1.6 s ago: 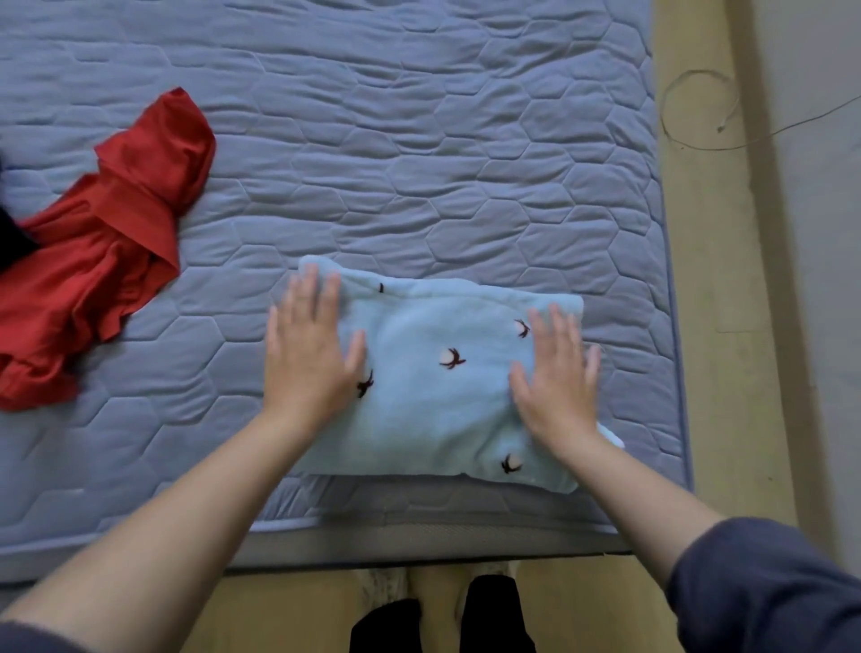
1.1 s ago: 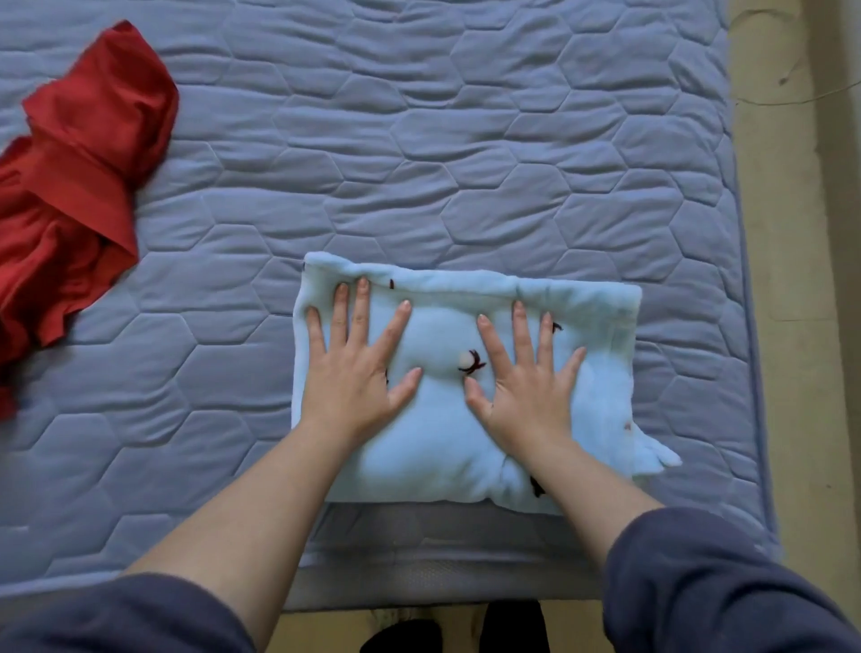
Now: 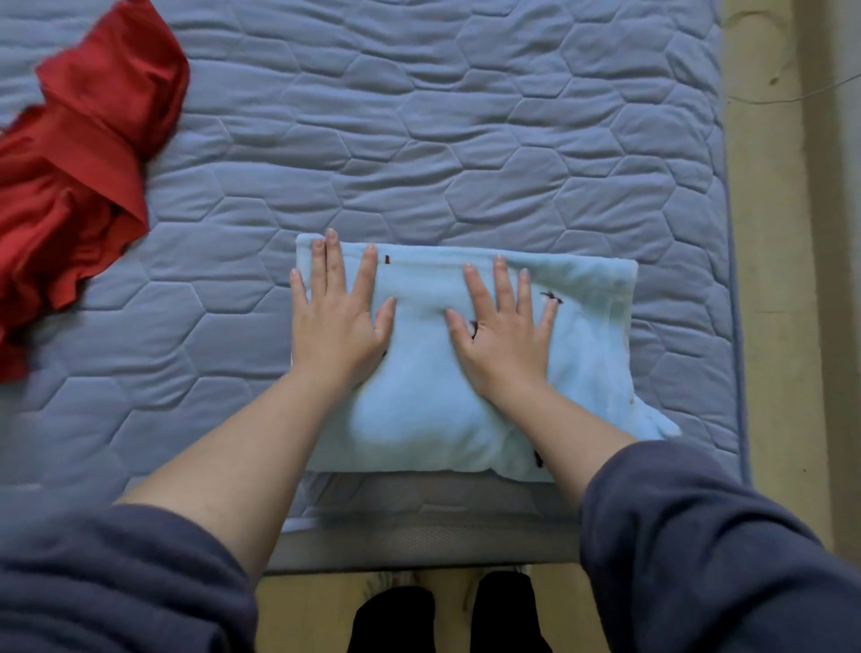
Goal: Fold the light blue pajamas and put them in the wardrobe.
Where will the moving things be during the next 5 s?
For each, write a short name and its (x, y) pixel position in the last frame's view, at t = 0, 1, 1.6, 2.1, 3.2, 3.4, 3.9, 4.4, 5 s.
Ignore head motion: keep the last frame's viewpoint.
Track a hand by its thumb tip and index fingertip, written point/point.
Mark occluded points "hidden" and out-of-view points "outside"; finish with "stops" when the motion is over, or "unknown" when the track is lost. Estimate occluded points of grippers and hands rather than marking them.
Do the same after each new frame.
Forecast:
light blue fleece pajamas: (451, 361) (457, 366) (460, 380) (460, 381) hidden hidden hidden hidden hidden
left hand: (388, 298)/(366, 244) (336, 361)/(340, 373) (342, 463)/(295, 433) (305, 462)/(303, 451) unknown
right hand: (450, 310)/(469, 264) (591, 390)/(597, 398) (606, 489)/(624, 472) (600, 496)/(602, 476) unknown

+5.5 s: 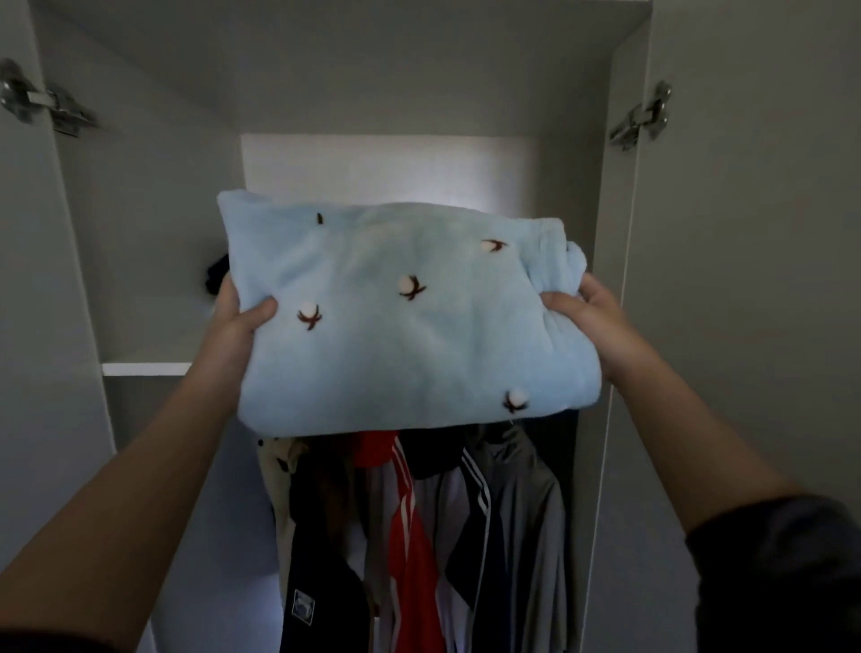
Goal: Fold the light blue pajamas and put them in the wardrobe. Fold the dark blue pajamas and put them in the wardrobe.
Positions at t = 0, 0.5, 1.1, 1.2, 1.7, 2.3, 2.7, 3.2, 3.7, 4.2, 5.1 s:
light blue fleece pajamas: (410, 318) (417, 321) (395, 303) (398, 305) (404, 294) (407, 289) (402, 288) (384, 299) hidden hidden hidden
left hand: (276, 303)/(261, 257) (327, 295)/(331, 305) (360, 336)/(371, 278) (363, 337)/(376, 280) (368, 313)/(378, 279) (379, 312)/(388, 275) (382, 304)/(382, 273) (484, 356)/(488, 349) unknown
right hand: (538, 296)/(543, 271) (506, 317)/(506, 320) (433, 347)/(428, 294) (439, 344)/(429, 291) (416, 313)/(423, 286) (453, 304)/(437, 276) (449, 313)/(434, 281) (531, 427)/(529, 367) unknown

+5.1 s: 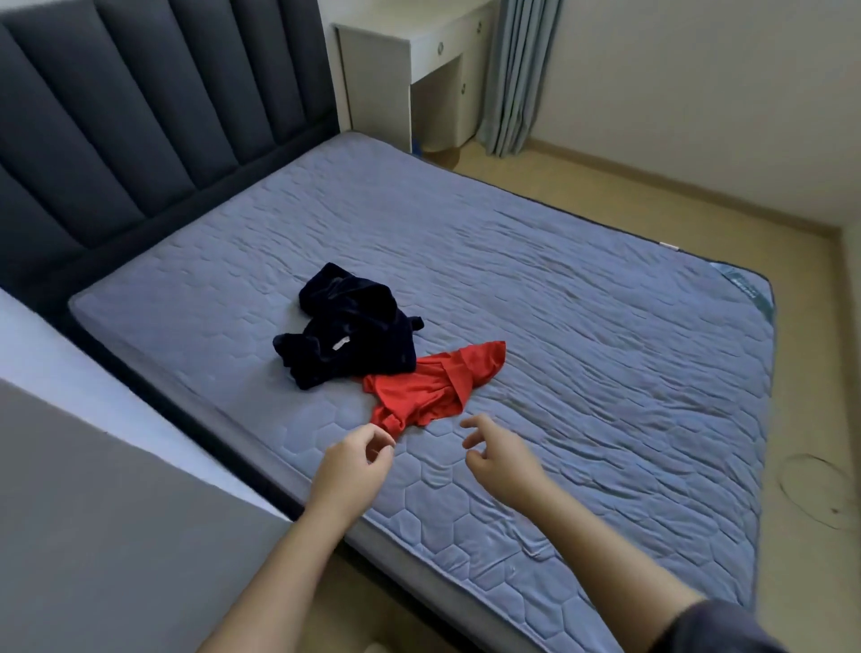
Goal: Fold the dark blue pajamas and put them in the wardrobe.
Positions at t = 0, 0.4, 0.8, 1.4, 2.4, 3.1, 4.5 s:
dark blue velvet pajama top: (350, 330) (350, 330) (353, 328) (372, 296) outside (824, 355) outside
left hand: (389, 449)/(396, 451) (354, 364)/(350, 347) (318, 381)/(313, 358) (336, 243)/(346, 237) outside outside outside
right hand: (470, 447)/(459, 421) (419, 390)/(418, 377) (381, 375)/(379, 346) (420, 320)/(419, 320) outside outside unknown

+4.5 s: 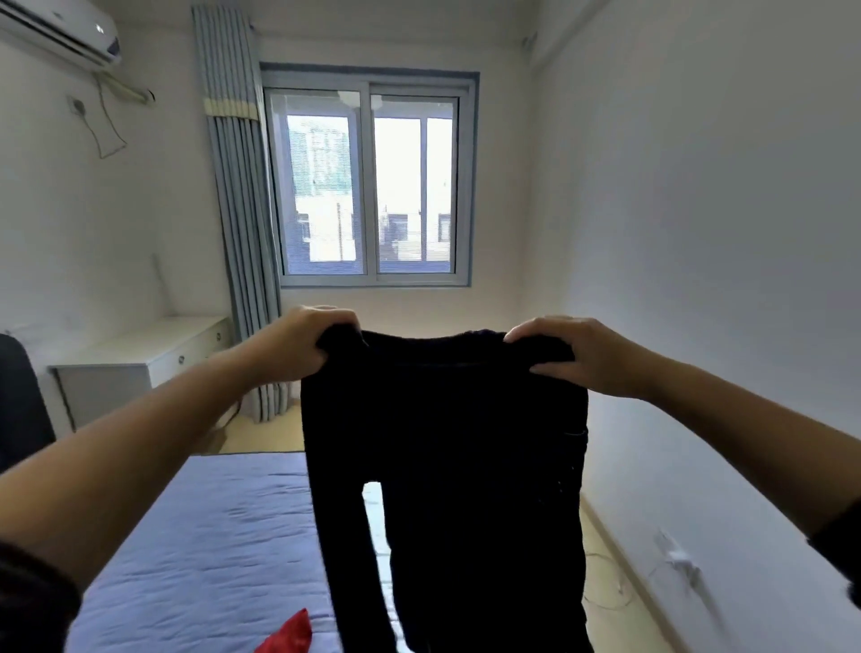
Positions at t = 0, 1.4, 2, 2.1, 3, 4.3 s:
dark blue velvet pajama top: (457, 491) (417, 485) (403, 508) (410, 514) outside outside
left hand: (333, 350)/(360, 343) (255, 332)/(266, 325) (223, 314)/(239, 310) (250, 331)/(256, 335) outside outside
right hand: (528, 368)/(504, 343) (568, 365)/(586, 356) (551, 296)/(535, 296) (526, 313)/(516, 318) outside outside

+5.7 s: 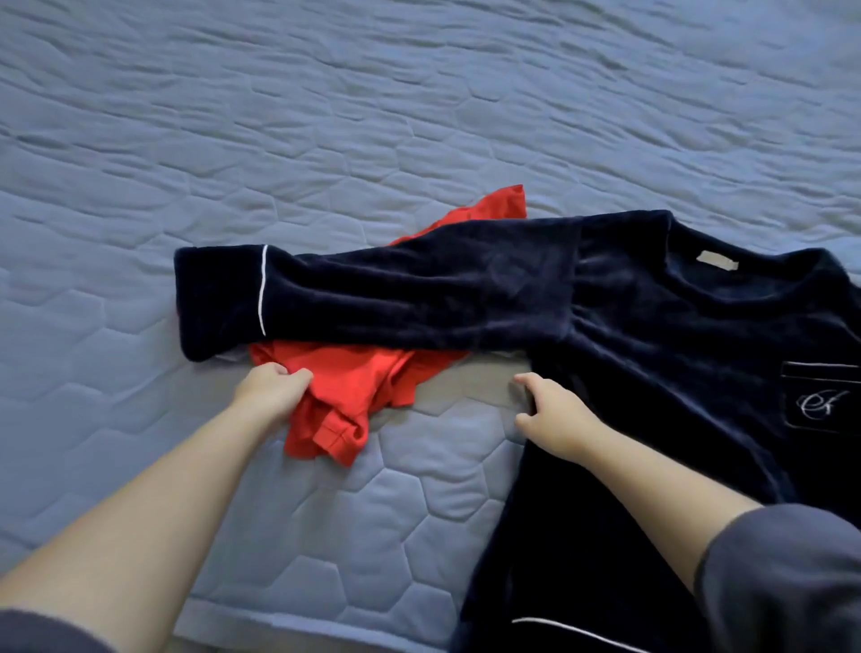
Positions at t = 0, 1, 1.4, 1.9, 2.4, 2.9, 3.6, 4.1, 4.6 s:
dark blue velvet pajama top: (686, 438) (648, 421) (624, 409) (693, 449) (693, 449) (693, 449) (693, 449) (693, 449) (706, 365)
red garment: (350, 377) (250, 404) (250, 404) (250, 404) (250, 404) (226, 350) (101, 364) hidden hidden
left hand: (310, 374)/(302, 384) (166, 346)/(143, 343) (169, 279)/(149, 278) (473, 318)/(478, 300) (373, 441)/(365, 398) (127, 320)/(151, 295) (343, 411)/(330, 385) (617, 291)/(615, 257) (604, 207)/(600, 202)
right hand: (519, 418)/(514, 375) (501, 391)/(499, 369) (517, 314)/(506, 254) (662, 338)/(668, 295) (689, 422)/(705, 378) (484, 388)/(477, 322) (541, 398)/(527, 340) (806, 354)/(812, 323) (815, 272)/(817, 269)

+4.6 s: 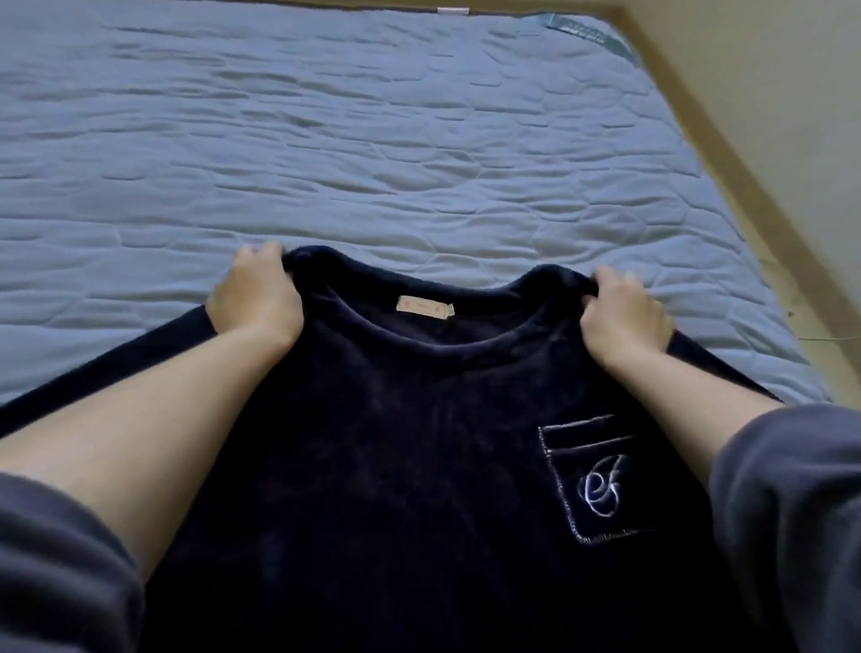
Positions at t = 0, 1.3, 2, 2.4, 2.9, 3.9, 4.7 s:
dark blue velvet pajama top: (424, 505) (417, 491) (436, 625) (436, 625) (436, 625) outside outside
left hand: (274, 276)/(278, 271) (308, 261)/(307, 258) (371, 339)/(336, 286) (336, 528)/(320, 450) outside unknown
right hand: (592, 297)/(596, 293) (564, 268)/(560, 271) (537, 329)/(563, 285) (495, 471)/(505, 409) outside unknown

